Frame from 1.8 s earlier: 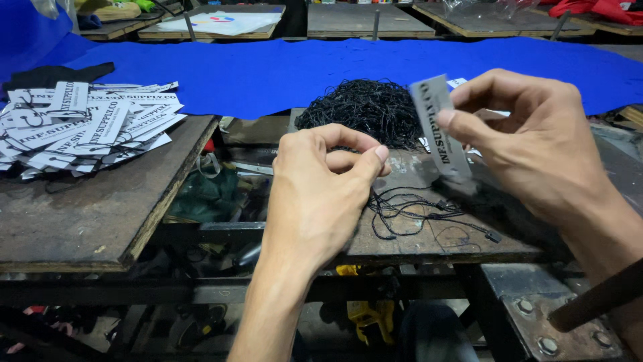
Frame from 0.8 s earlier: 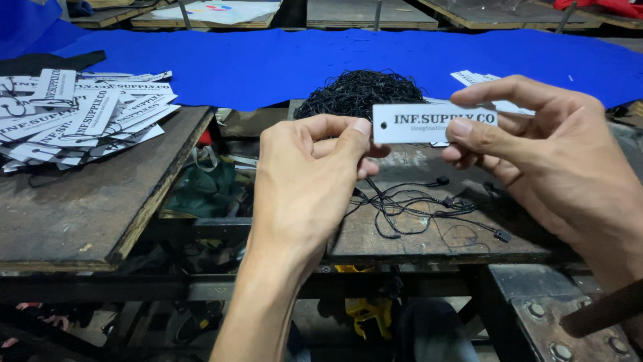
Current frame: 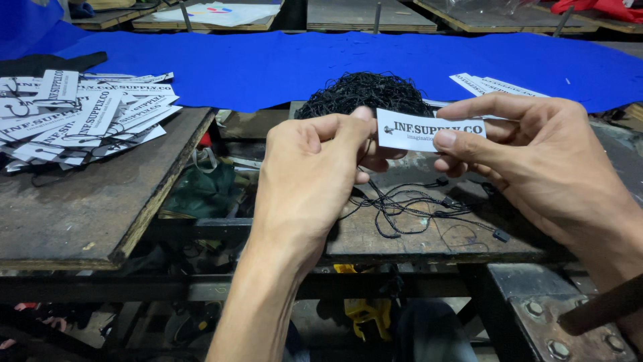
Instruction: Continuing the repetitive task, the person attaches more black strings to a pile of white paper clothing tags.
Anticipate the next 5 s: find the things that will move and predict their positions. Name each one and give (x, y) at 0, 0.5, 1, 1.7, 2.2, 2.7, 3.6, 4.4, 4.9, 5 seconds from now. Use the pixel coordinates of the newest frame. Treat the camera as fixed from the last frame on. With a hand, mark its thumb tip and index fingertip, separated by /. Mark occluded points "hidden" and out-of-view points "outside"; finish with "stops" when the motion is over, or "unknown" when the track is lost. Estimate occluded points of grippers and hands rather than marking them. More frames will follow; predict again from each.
white paper clothing tag: (431, 133) (421, 134) (434, 133) (433, 126) (433, 116) (434, 111) (414, 166) (423, 127) (422, 112) (418, 121)
black tag string: (370, 169) (369, 170) (377, 169) (386, 149) (381, 150) (384, 158) (358, 188) (376, 150) (376, 145) (372, 144)
left hand: (368, 107)/(398, 135) (375, 126)/(383, 155) (354, 110)/(383, 133) (376, 98)/(386, 125) (380, 148)/(378, 170) (370, 173)/(383, 193) (340, 141)/(348, 153) (372, 165)/(378, 190) (377, 165)/(373, 175) (358, 164)/(366, 166)
right hand: (442, 140)/(434, 124) (426, 164)/(429, 123) (438, 155)/(439, 119) (435, 148)/(437, 114) (439, 142)/(440, 107) (445, 129)/(445, 103) (423, 189)/(420, 152) (428, 154)/(439, 124) (444, 134)/(438, 113) (445, 145)/(436, 121)

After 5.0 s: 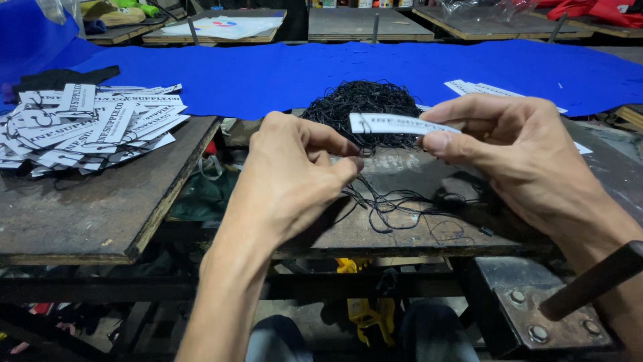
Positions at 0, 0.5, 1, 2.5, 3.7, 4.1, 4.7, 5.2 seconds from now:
white paper clothing tag: (405, 125) (404, 170) (405, 157) (409, 137) (129, 103) (138, 105) stops
black tag string: (363, 146) (350, 177) (357, 165) (370, 134) (92, 106) hidden hidden hidden
left hand: (350, 164)/(359, 166) (340, 150)/(346, 161) (347, 153)/(358, 168) (363, 134)/(374, 127) (119, 110)/(105, 97) (72, 117)/(68, 89) (220, 130)/(225, 118) (356, 163)/(372, 155)
right hand: (430, 145)/(422, 124) (415, 185)/(409, 163) (407, 178)/(411, 152) (415, 164)/(414, 134) (420, 149)/(424, 120) (425, 143)/(426, 125) (467, 134)/(474, 127) (457, 161)/(455, 163)

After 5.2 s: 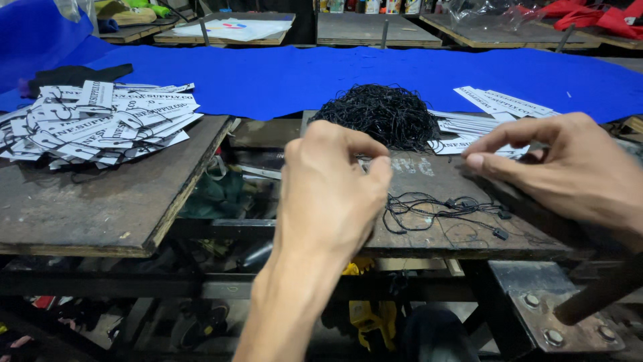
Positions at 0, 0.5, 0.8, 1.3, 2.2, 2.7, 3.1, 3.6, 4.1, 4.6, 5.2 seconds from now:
white paper clothing tag: (470, 147) (470, 147) (470, 147) (470, 147) (470, 147) (470, 147) (470, 147) (483, 142) (487, 137) (498, 143) (459, 145)
black tag string: (418, 204) (428, 202) (436, 203) (481, 162) (448, 161) (421, 167) (416, 184) stops
left hand: (376, 163)/(391, 155) (415, 177)/(423, 174) (431, 171)/(432, 175) (473, 120)/(481, 162) (429, 115)/(423, 104) (396, 93)/(384, 82) (414, 120)/(412, 110) (421, 135)/(411, 118) (419, 136)/(414, 117) (415, 139)/(393, 106) (412, 133)/(360, 101)
right hand: (472, 164)/(469, 167) (449, 202)/(445, 209) (450, 200)/(455, 209) (482, 148)/(478, 148) (464, 189)/(469, 203) (469, 215)/(451, 207) (483, 134)/(480, 128) (482, 146)/(487, 135) (488, 134)/(492, 134) (486, 132)/(486, 137) (459, 134)/(454, 144)

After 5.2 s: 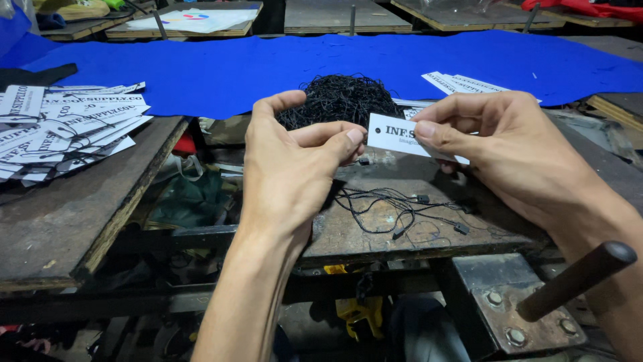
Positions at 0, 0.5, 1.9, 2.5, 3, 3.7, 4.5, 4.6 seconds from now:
white paper clothing tag: (418, 139) (407, 138) (390, 134) (393, 137) (388, 144) (384, 143) (376, 131) (377, 132)
black tag string: (374, 189) (369, 188) (359, 190) (362, 191) (358, 194) (348, 193) (336, 169) (336, 169)
left hand: (360, 131)/(307, 98) (358, 131)/(308, 103) (337, 124)/(305, 93) (334, 121)/(347, 123) (325, 117)/(314, 89) (323, 145)/(235, 83) (318, 163)/(324, 147) (321, 160)/(327, 156)
right hand: (413, 128)/(410, 139) (401, 132)/(397, 140) (403, 165)/(402, 125) (402, 155)/(400, 124) (398, 163)/(396, 133) (393, 163)/(389, 136) (391, 154)/(390, 121) (391, 152)/(391, 121)

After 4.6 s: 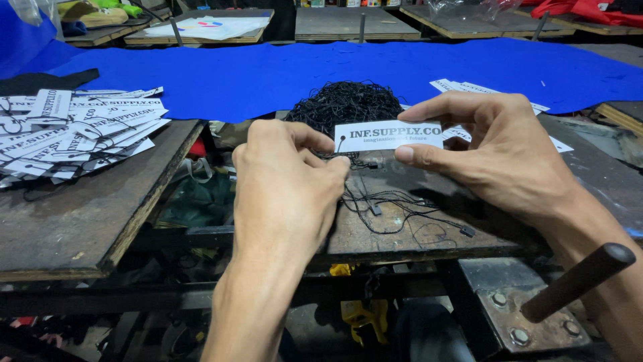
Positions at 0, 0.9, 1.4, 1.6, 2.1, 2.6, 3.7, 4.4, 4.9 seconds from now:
white paper clothing tag: (388, 136) (387, 121) (395, 108) (394, 111) (377, 157) (376, 164) (373, 133) (360, 150) (367, 179)
black tag string: (347, 171) (348, 159) (351, 164) (346, 159) (336, 185) (322, 185) (337, 154) (330, 163) (330, 184)
left hand: (333, 162)/(338, 159) (346, 167)/(358, 181) (339, 189)/(356, 192) (343, 176)/(339, 184) (322, 158)/(326, 163) (323, 141)/(332, 153) (340, 167)/(345, 176) (337, 174)/(338, 155) (329, 162)/(328, 168)
right hand: (400, 156)/(400, 126) (397, 141)/(398, 116) (407, 125)/(405, 103) (411, 131)/(404, 109) (397, 171)/(381, 147) (387, 181)/(379, 152) (377, 154)/(386, 131) (383, 164)/(371, 149) (384, 195)/(373, 173)

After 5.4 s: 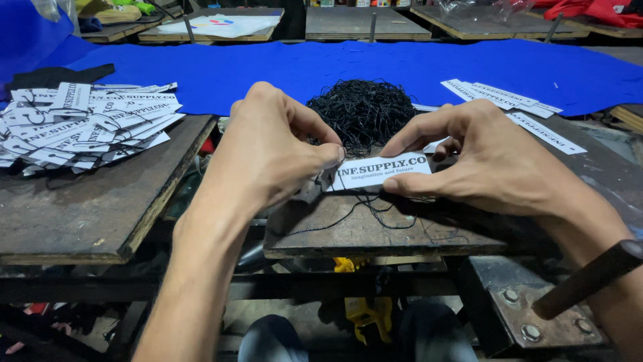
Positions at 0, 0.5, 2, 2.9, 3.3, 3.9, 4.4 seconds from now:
white paper clothing tag: (378, 172) (380, 148) (371, 154) (365, 154) (248, 135) (112, 114) (112, 114)
black tag string: (336, 175) (347, 151) (339, 158) (328, 155) (221, 137) hidden hidden
left hand: (335, 156)/(345, 160) (349, 162)/(347, 173) (355, 159)/(351, 132) (350, 175)/(341, 143) (250, 137)/(237, 121) (91, 135)/(65, 115) (138, 118)/(146, 110)
right hand: (387, 186)/(383, 170) (388, 166)/(389, 143) (387, 174)/(378, 148) (378, 169)/(370, 146) (380, 149)/(381, 121) (387, 150)/(384, 136) (451, 140)/(444, 136)

